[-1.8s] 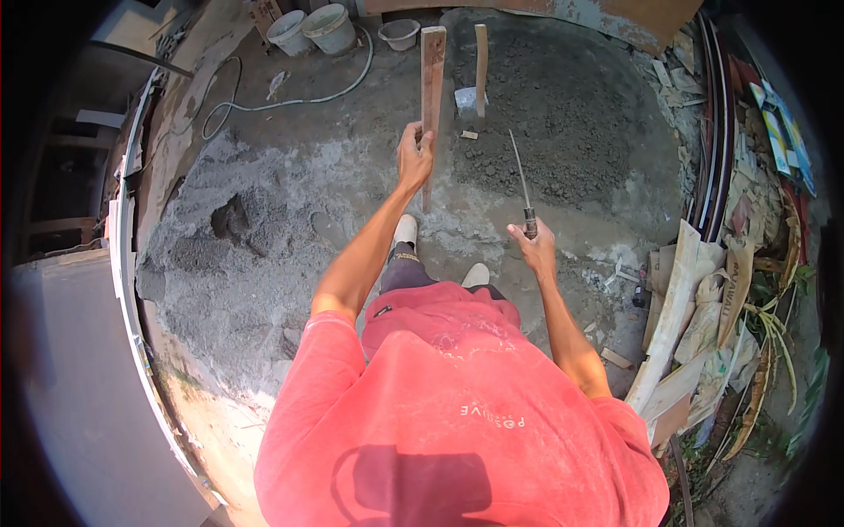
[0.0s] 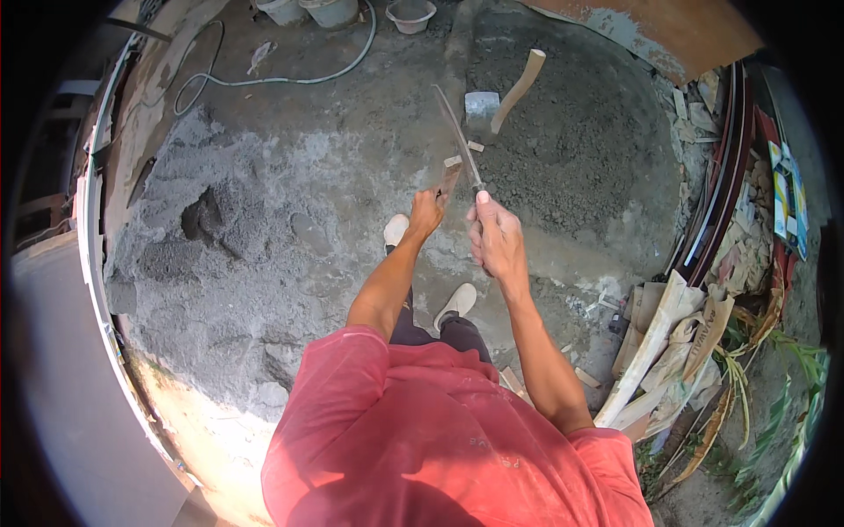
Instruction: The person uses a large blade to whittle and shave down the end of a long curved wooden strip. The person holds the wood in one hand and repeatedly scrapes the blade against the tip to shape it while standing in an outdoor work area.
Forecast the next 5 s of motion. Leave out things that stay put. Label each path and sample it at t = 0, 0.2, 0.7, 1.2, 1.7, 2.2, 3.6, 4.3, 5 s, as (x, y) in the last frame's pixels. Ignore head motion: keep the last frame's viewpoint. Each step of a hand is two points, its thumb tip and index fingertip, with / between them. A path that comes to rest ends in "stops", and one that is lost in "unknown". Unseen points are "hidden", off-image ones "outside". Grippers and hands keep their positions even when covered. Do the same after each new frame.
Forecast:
long wooden strip: (448, 182) (452, 179) (449, 181) (445, 197) (462, 209) (487, 220) (496, 281) (447, 193) (322, 110)
machete with dark handle: (463, 145) (665, 150) (454, 145) (461, 187) (483, 210) (485, 212) (515, 269) (515, 221) (513, 225)
left hand: (445, 193)/(443, 187) (447, 190)/(445, 184) (444, 191)/(442, 187) (443, 203)/(443, 198) (465, 218)/(467, 209) (494, 211)/(493, 200) (496, 312)/(509, 304) (405, 124)/(423, 138) (274, 95)/(325, 83)
right hand: (486, 193)/(474, 220) (580, 217)/(525, 218) (472, 193)/(494, 198) (478, 220)/(471, 247) (493, 244)/(491, 263) (490, 251)/(494, 262) (503, 260)/(492, 270) (498, 288)/(511, 267) (495, 276)/(504, 270)

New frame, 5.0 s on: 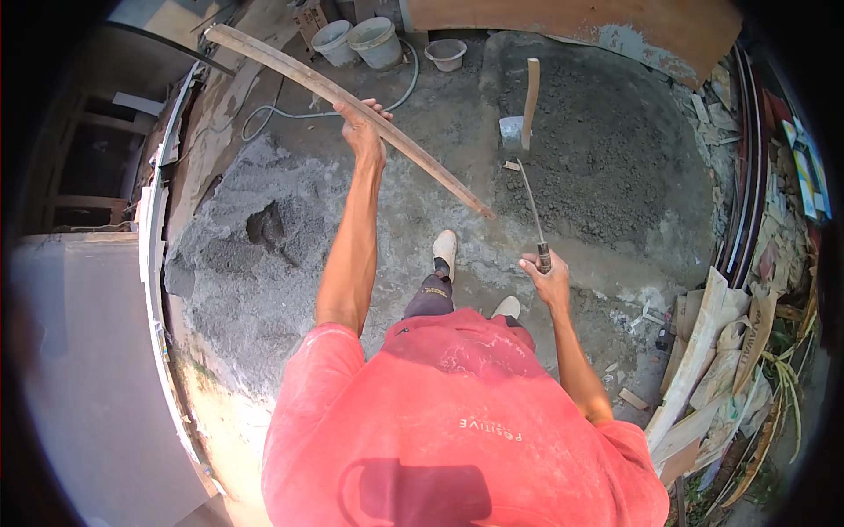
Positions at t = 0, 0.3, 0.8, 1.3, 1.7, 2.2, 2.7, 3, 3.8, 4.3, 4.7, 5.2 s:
long wooden strip: (369, 116) (373, 114) (438, 153) (482, 198) (476, 204) (478, 199) (461, 193) (472, 188) (491, 203) (477, 212) (481, 230) (567, 223)
machete with dark handle: (534, 213) (540, 219) (542, 215) (502, 192) (473, 152) (470, 174) (466, 180) (475, 181) (522, 169) (517, 165) (565, 276) (601, 427)
thin pale wood sliver: hidden hidden hidden hidden hidden hidden hidden hidden hidden hidden (505, 252) (549, 331)
left hand: (335, 102)/(371, 99) (368, 119)/(385, 108) (452, 160)/(445, 160) (484, 199)/(481, 195) (478, 205)/(477, 200) (479, 203)/(475, 201) (460, 201)/(458, 188) (464, 191)/(463, 185) (481, 199)/(480, 189) (472, 209)/(476, 199) (481, 223)/(484, 217) (560, 189)/(561, 183)
right hand: (522, 260)/(531, 257) (525, 261)/(537, 264) (530, 256)/(545, 263) (511, 234)/(523, 252) (488, 202)/(492, 220) (489, 205)/(505, 215) (478, 210)/(478, 223) (486, 208)/(481, 225) (506, 215)/(511, 222) (487, 204)/(497, 206) (535, 271)/(543, 277) (589, 413)/(590, 422)

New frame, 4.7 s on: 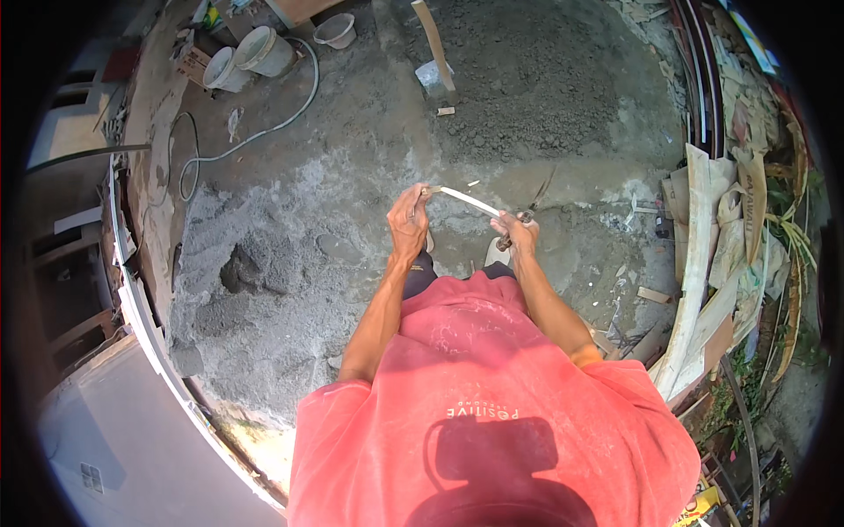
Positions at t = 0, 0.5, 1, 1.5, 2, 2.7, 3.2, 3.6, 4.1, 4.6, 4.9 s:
long wooden strip: (427, 195) (513, 153) (590, 164) (596, 164) (593, 160) (583, 153) (583, 157) (583, 154) (586, 159) (595, 166) (593, 164)
machete with dark handle: (535, 202) (630, 334) (602, 221) (593, 147) (598, 147) (572, 146) (698, 169) (573, 152) (692, 229) (572, 168) (612, 189)
thin pale wood sliver: (467, 199) (541, 258) (593, 308) stops
left hand: (424, 189)/(424, 181) (491, 121)/(489, 113) (583, 138)/(583, 125) (582, 146)/(589, 140) (586, 147)/(589, 139) (576, 139)/(577, 132) (574, 140)/(575, 133) (575, 139)/(577, 131) (578, 140)/(582, 133) (596, 156)/(601, 146) (594, 143)/(596, 137)
right hand: (503, 209)/(514, 210) (613, 324)/(617, 332) (592, 248)/(582, 265) (603, 195)/(579, 200) (613, 196)/(586, 201) (574, 180)/(558, 204) (667, 193)/(626, 184) (577, 181)/(557, 203) (646, 196)/(610, 183) (550, 202)/(561, 214) (607, 222)/(611, 222)

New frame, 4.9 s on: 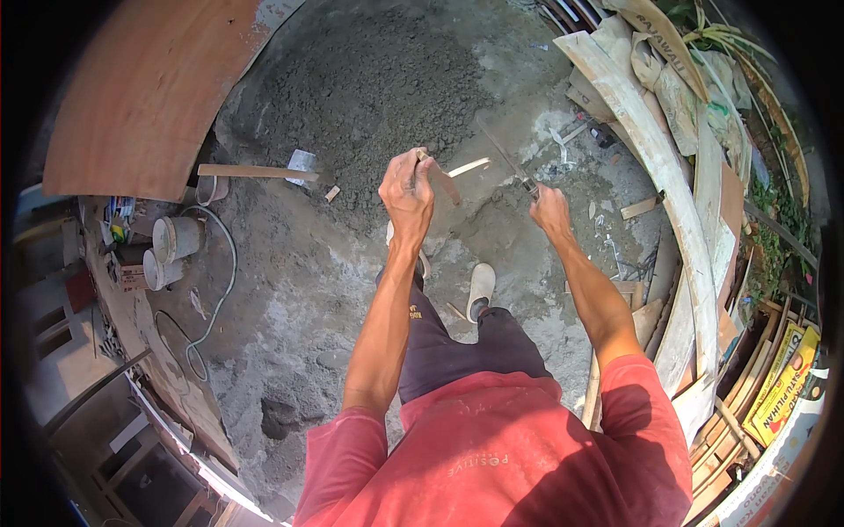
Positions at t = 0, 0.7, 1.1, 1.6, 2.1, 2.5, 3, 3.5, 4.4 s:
long wooden strip: (442, 178) (423, 187) (434, 179) (427, 177) (415, 182) (410, 178) (430, 177) (428, 179) (428, 146)
machete with dark handle: (508, 159) (469, 218) (432, 162) (477, 158) (429, 123) (433, 189) (464, 183) (455, 209) (483, 186)
left hand: (426, 156)/(423, 147) (385, 157)/(382, 148) (411, 168)/(408, 158) (402, 165)/(399, 156) (392, 171)/(389, 159) (399, 163)/(393, 154) (410, 156)/(407, 150) (411, 169)/(409, 161) (404, 125)/(401, 116)
right hand: (526, 197)/(530, 193) (481, 221)/(477, 247) (459, 207)/(461, 221) (473, 211)/(460, 218) (460, 161)/(451, 189) (440, 221)/(452, 243) (477, 214)/(493, 213) (460, 253)/(469, 253) (482, 228)/(497, 232)

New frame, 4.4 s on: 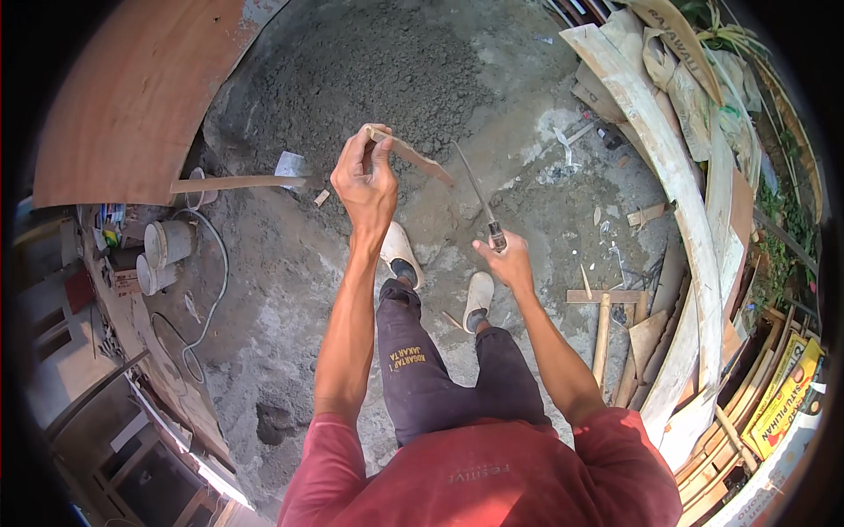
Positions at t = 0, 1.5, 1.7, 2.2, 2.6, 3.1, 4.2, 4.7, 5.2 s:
long wooden strip: (413, 157) (397, 166) (407, 164) (404, 181) (409, 157) (391, 162) (377, 150) (377, 158) (367, 156)
machete with dark handle: (480, 195) (443, 200) (446, 190) (451, 222) (445, 192) (488, 191) (433, 184) (435, 189) (425, 184)
left hand: (384, 133)/(382, 123) (378, 156)/(373, 146) (390, 152)/(382, 137) (392, 160)/(386, 149) (399, 132)/(401, 133) (333, 143)/(366, 145) (313, 132)/(352, 139) (317, 140)/(353, 143) (305, 137)/(339, 140)
right hand: (478, 243)/(495, 246) (450, 250)/(460, 248) (451, 248)/(460, 244) (464, 253)/(472, 253) (452, 234)/(460, 235) (488, 231)/(502, 227) (438, 229)/(449, 226) stops

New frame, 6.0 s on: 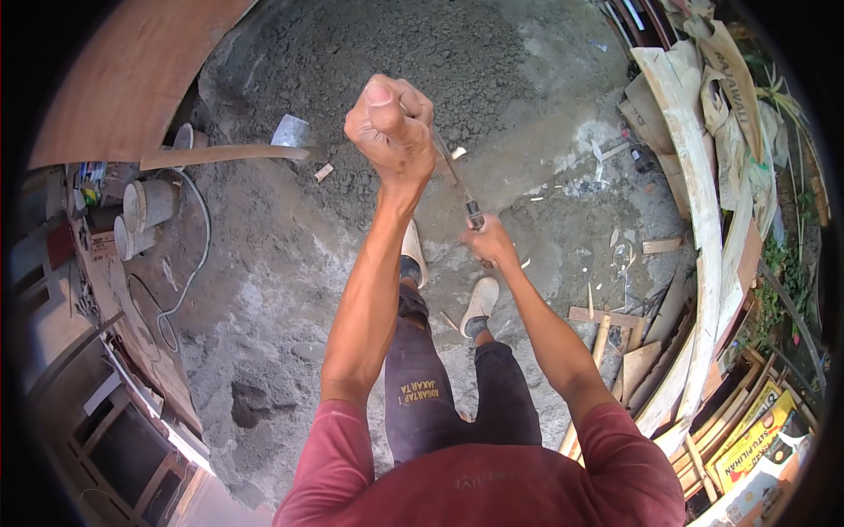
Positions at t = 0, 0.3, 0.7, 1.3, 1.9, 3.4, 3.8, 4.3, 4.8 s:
long wooden strip: (437, 155) (411, 149) (410, 166) (426, 160) (416, 167) (399, 149) (403, 157) (383, 139) (390, 124)
machete with dark handle: (459, 182) (449, 176) (456, 200) (610, 198) (557, 86) (457, 164) (468, 216) (449, 177) (470, 190)
left hand: (358, 87)/(394, 115) (371, 65)/(380, 115) (343, 70)/(360, 111) (365, 54)/(386, 94) (362, 64)/(380, 105) (331, 70)/(347, 105) (338, 69)/(365, 111) (307, 46)/(332, 76) (300, 37)/(326, 64)
right hand: (460, 234)/(472, 230) (454, 227)/(468, 221) (461, 233)/(466, 231) (473, 193)/(487, 198) (478, 176)/(493, 176) (455, 214)/(470, 211) (467, 244)/(475, 237) (449, 209)/(455, 210) (468, 219)/(472, 219)

